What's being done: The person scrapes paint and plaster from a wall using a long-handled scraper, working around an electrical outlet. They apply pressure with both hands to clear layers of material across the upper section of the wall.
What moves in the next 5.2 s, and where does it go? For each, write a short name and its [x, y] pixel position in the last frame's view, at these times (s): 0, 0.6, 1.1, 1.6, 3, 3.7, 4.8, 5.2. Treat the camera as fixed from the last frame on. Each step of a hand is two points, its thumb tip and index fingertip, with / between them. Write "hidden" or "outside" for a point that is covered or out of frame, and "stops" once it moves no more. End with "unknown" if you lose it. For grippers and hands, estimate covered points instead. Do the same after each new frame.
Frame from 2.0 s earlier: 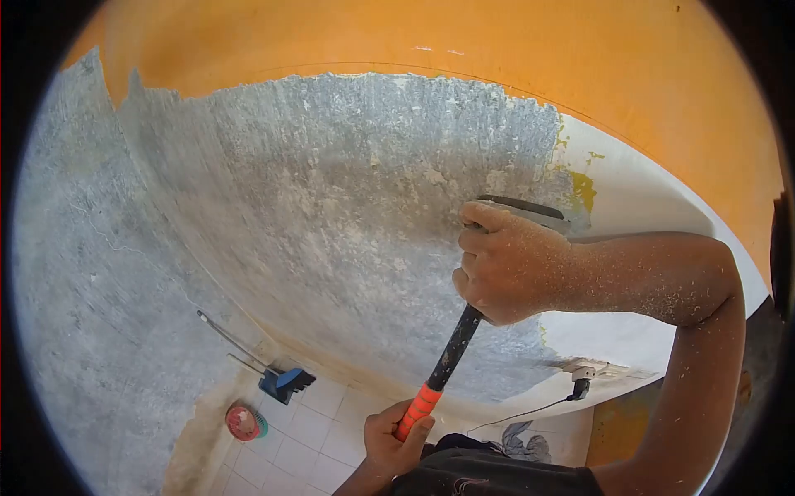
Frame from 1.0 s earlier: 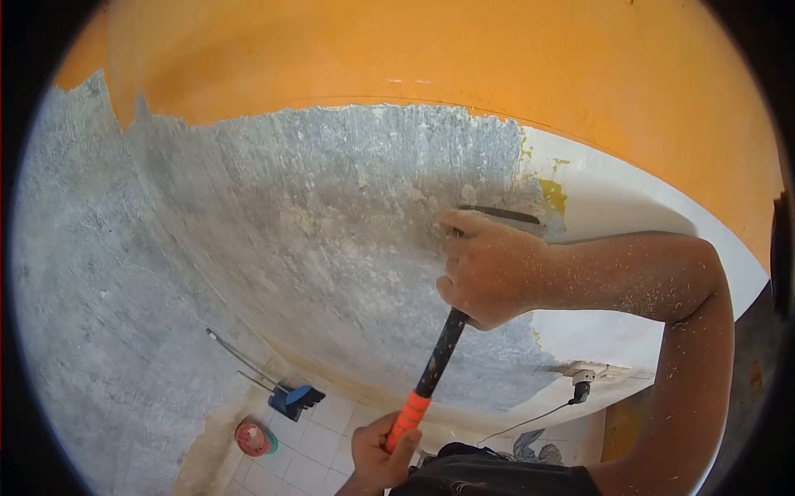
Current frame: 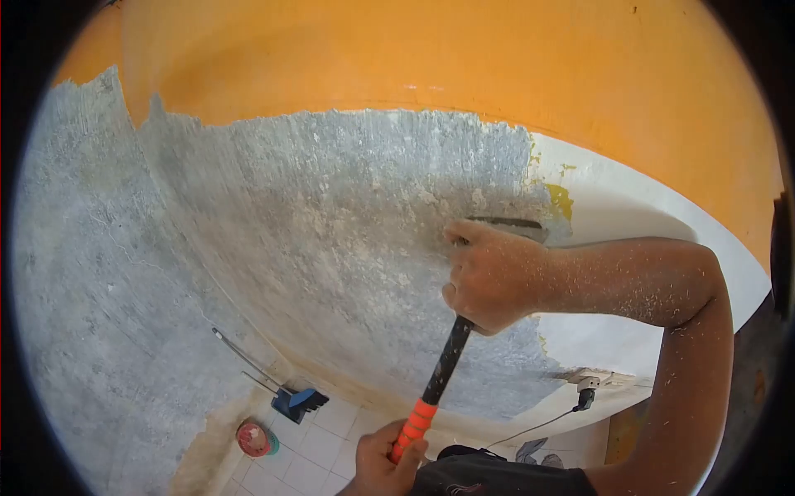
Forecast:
long-handled scraper with black and orange grip: [462, 327] [463, 328] [458, 313] [446, 305] [457, 313] [463, 314] [469, 314] [468, 308]
left hand: [423, 438]/[424, 428] [418, 431]/[423, 423] [421, 429]/[419, 421] [416, 414]/[422, 405] [410, 408]/[404, 396] [412, 412]/[405, 405] [417, 414]/[412, 411] [411, 408]/[410, 406]
right hand: [473, 303]/[479, 295] [478, 305]/[485, 292] [476, 286]/[485, 281] [467, 275]/[473, 271] [476, 290]/[480, 282] [491, 291]/[493, 287] [498, 302]/[499, 286] [494, 295]/[497, 280]

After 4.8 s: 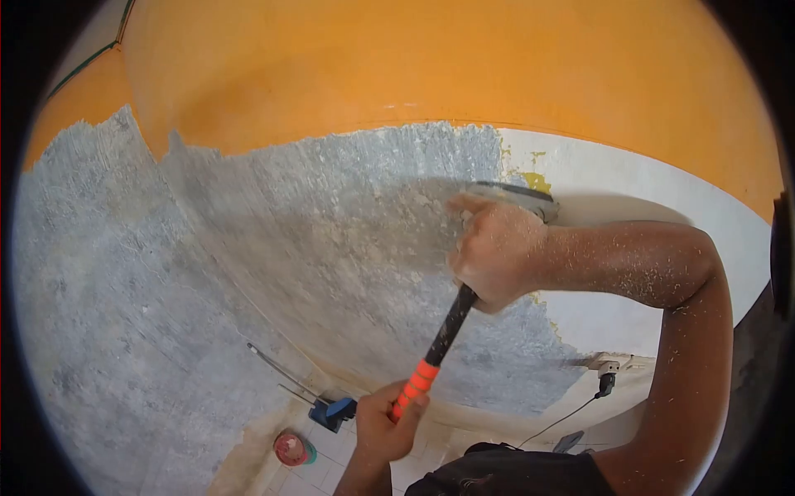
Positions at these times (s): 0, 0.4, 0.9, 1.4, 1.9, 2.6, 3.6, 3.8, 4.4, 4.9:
long-handled scraper with black and orange grip: [466, 299] [464, 293] [464, 296] [475, 302] [465, 288] [436, 328] [491, 307] [487, 304] [479, 314] [480, 318]
left hand: [424, 395]/[422, 394] [419, 389]/[421, 389] [418, 392]/[418, 393] [430, 395]/[436, 394] [429, 383]/[434, 386] [433, 416]/[415, 407] [477, 392]/[480, 402] [474, 388]/[467, 407] [466, 399]/[460, 407] [463, 396]/[452, 402]
right hand: [491, 286]/[491, 272] [486, 279]/[488, 266] [490, 284]/[496, 271] [503, 291]/[507, 276] [500, 278]/[500, 263] [492, 353]/[501, 309] [523, 249]/[501, 285] [522, 245]/[499, 281] [518, 248]/[495, 286] [516, 259]/[489, 298]

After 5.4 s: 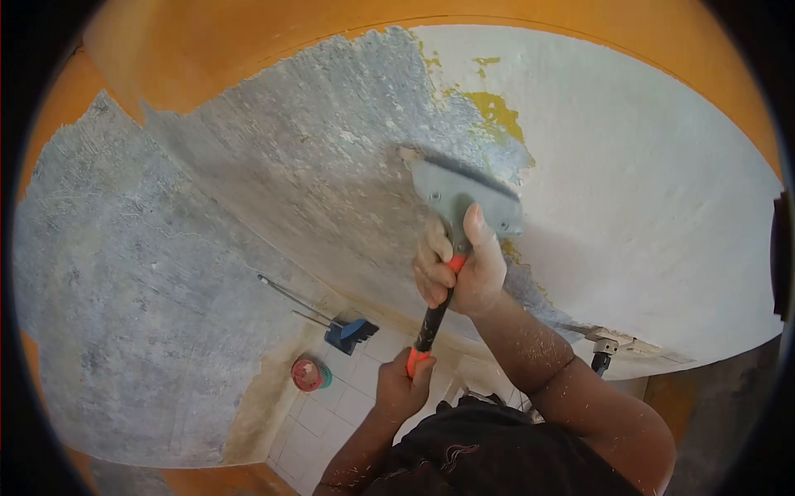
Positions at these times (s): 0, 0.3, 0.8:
long-handled scraper with black and orange grip: [451, 274] [453, 283] [466, 254]
right hand: [486, 201]/[451, 257] [483, 210]/[453, 266] [512, 173]/[471, 238]

